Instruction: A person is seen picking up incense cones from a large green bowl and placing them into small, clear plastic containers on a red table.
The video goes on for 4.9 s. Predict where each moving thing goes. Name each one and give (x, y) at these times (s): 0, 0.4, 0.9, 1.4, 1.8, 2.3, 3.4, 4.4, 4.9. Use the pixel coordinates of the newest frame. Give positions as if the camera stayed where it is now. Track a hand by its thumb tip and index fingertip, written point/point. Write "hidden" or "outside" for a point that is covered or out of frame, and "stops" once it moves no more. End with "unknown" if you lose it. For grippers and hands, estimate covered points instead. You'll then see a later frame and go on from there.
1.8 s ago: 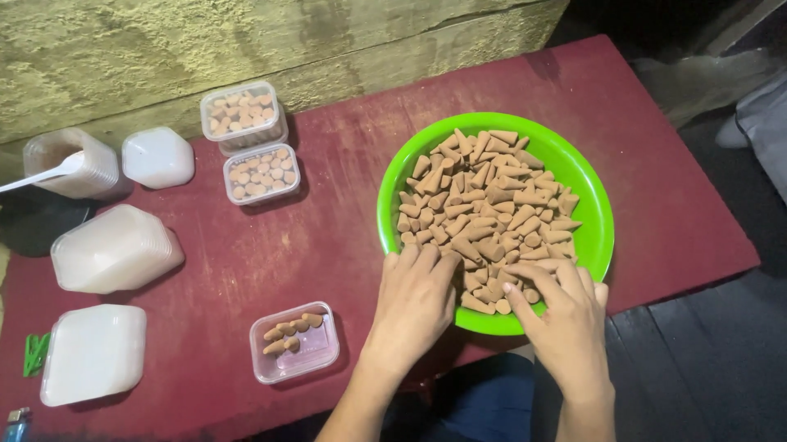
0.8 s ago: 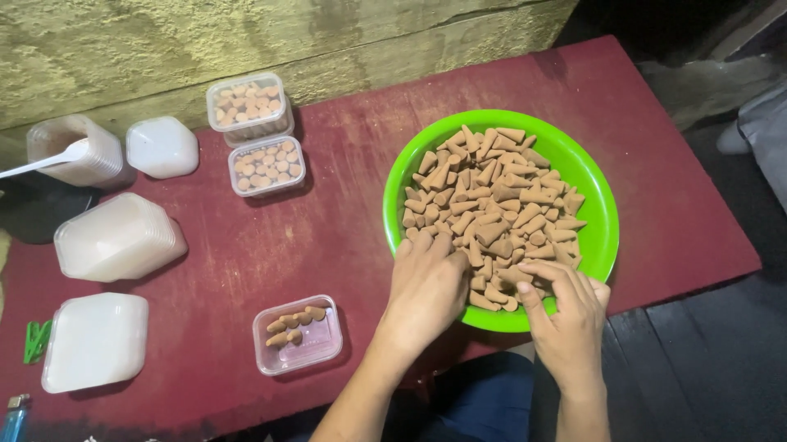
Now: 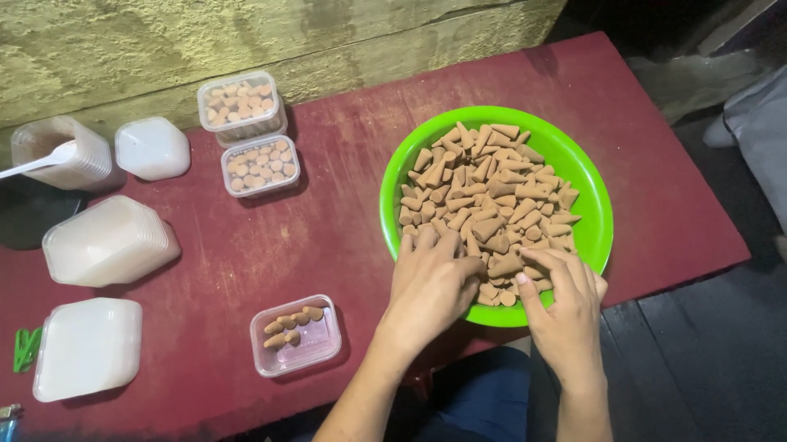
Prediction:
brown incense cone: hidden hidden hidden (481, 269) (453, 277) (428, 313) (410, 354) (372, 368) (368, 356)
left hand: (476, 278)/(478, 268) (482, 285)/(478, 278) (478, 285)/(481, 272) (478, 274)/(474, 268) (445, 280)/(448, 268) (416, 314)/(418, 315) (392, 372)/(393, 380) (339, 393)/(343, 393) (302, 390)/(322, 381)
right hand: (522, 278)/(523, 254) (525, 275)/(520, 254) (549, 280)/(530, 253) (512, 290)/(518, 261) (518, 291)/(531, 266) (475, 276)/(477, 256) (403, 370)/(410, 353) (372, 385)/(378, 363) (359, 374)/(357, 355)

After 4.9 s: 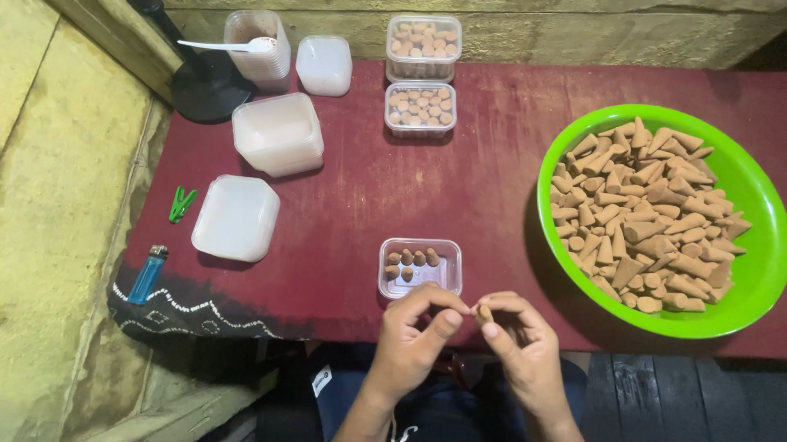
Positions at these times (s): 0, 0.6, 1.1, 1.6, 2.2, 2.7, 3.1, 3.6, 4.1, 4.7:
brown incense cone: (483, 314) (448, 280) (419, 277) stops
left hand: (459, 311)/(467, 313) (372, 260)/(379, 263) (387, 252)/(394, 243) (386, 251)/(393, 245) (390, 252)/(396, 236) (393, 254)/(405, 243) (392, 254)/(408, 246) (391, 257)/(401, 240) (381, 252)/(396, 246) (386, 252)/(392, 242)
right hand: (485, 323)/(482, 308) (448, 285)/(444, 269) (420, 275)/(420, 271) (421, 272)/(434, 276) (454, 268)/(443, 247) (450, 269)/(438, 259) (455, 278)/(445, 253) (447, 308)/(466, 245) (470, 290)/(474, 259) (472, 288)/(466, 269)

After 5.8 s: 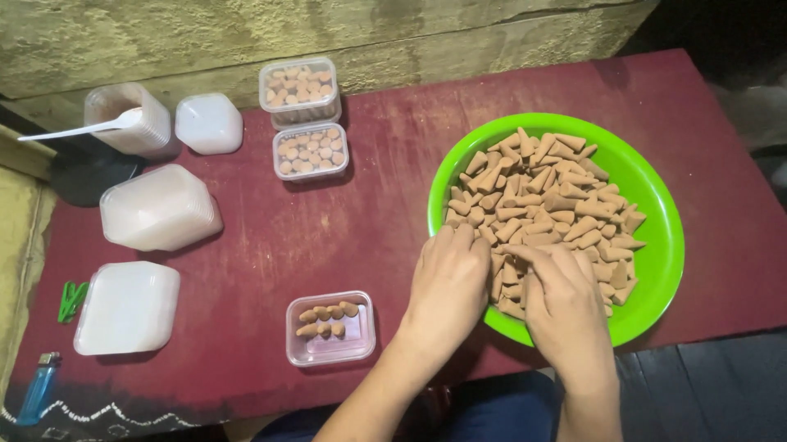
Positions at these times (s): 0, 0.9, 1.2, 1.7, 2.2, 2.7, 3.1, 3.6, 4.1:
brown incense cone: hidden (493, 272) (542, 271) (537, 301) (354, 343) (337, 350) (362, 344) (329, 366) (345, 343)
left hand: (474, 260)/(473, 265) (475, 278)/(488, 263) (484, 280)/(492, 266) (405, 319)/(418, 318) (284, 344)/(299, 339) (317, 363)/(305, 351) (288, 369)/(299, 361) (298, 377)/(306, 372) (272, 362)/(286, 366)
right hand: (536, 276)/(511, 250) (504, 288)/(502, 271) (548, 276)/(555, 277) (545, 306)/(552, 298) (352, 350)/(344, 341) (343, 360)/(344, 350) (346, 363)/(358, 336) (328, 380)/(326, 365) (338, 361)/(335, 336)

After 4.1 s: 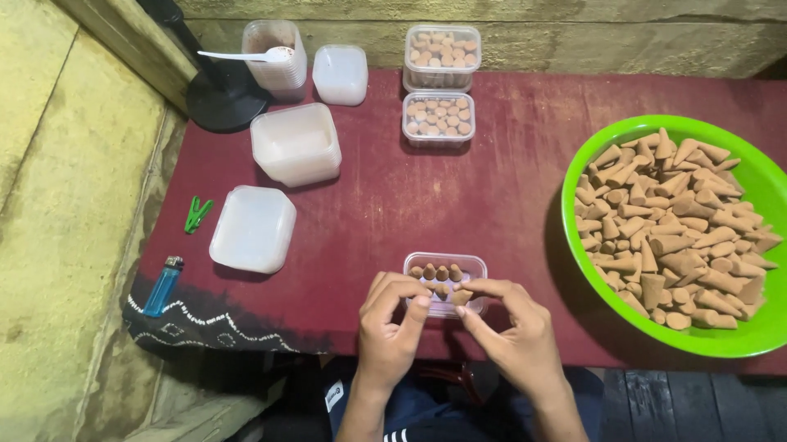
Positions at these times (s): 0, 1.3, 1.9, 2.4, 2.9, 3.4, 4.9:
left hand: (425, 293)/(427, 301) (404, 272)/(402, 257) (404, 272)/(403, 257) (404, 272)/(403, 257) (408, 271)/(408, 255) (399, 271)/(397, 252) (586, 233)/(583, 242)
right hand: (463, 310)/(466, 286) (458, 298)/(467, 291) (463, 296)/(467, 292) (462, 298)/(467, 292) (492, 284)/(483, 251) (500, 301)/(500, 273) (644, 274)/(638, 269)

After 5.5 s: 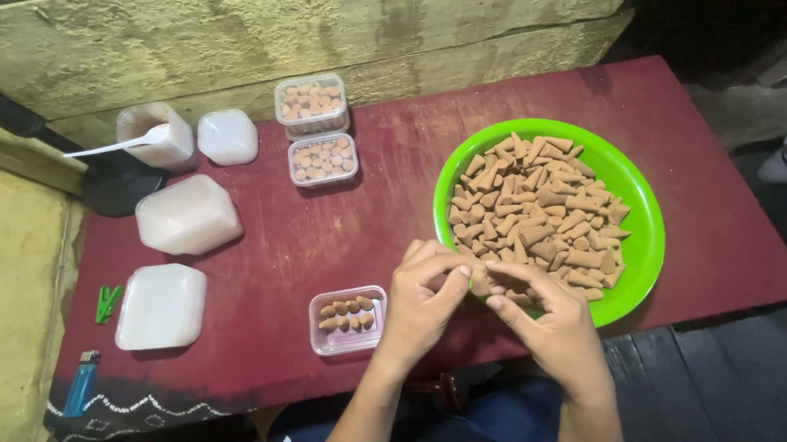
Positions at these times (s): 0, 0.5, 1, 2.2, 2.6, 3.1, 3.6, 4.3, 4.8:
brown incense cone: (480, 279) hidden hidden (496, 274) (461, 287) (476, 284) (481, 292) (358, 318) (328, 337)
left hand: (467, 267)/(482, 275) (345, 357)/(373, 335) (424, 297)/(431, 305) (481, 275)/(484, 278) (447, 286)/(448, 286) (454, 290)/(460, 284) (466, 280)/(470, 289) (319, 321)/(329, 307) (343, 363)/(309, 293)
right hand: (490, 301)/(488, 268) (407, 357)/(395, 344) (526, 284)/(507, 269) (501, 284)/(504, 268) (468, 297)/(470, 276) (474, 302)/(486, 270) (489, 304)/(496, 296) (371, 323)/(365, 311) (341, 340)/(329, 333)

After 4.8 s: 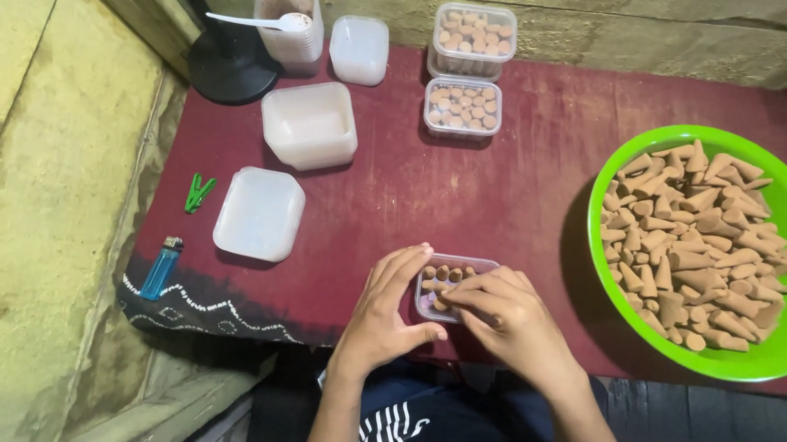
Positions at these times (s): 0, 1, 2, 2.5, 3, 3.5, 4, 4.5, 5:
brown incense cone: (441, 303) (424, 299) (433, 303) hidden hidden hidden hidden hidden hidden
left hand: (453, 336)/(431, 251) (403, 334)/(424, 261) (430, 300)/(434, 291) (458, 318)/(430, 312) (472, 335)/(443, 305) (466, 338)/(431, 307) (456, 281)/(444, 279) (469, 289)/(458, 285) (477, 294)/(474, 277)
right hand: (455, 311)/(445, 300) (424, 298)/(433, 302) (471, 331)/(500, 261) (470, 328)/(488, 271) (471, 326)/(492, 270) (469, 326)/(489, 269) (470, 322)/(468, 294) (483, 316)/(488, 280) (486, 315)/(490, 276)

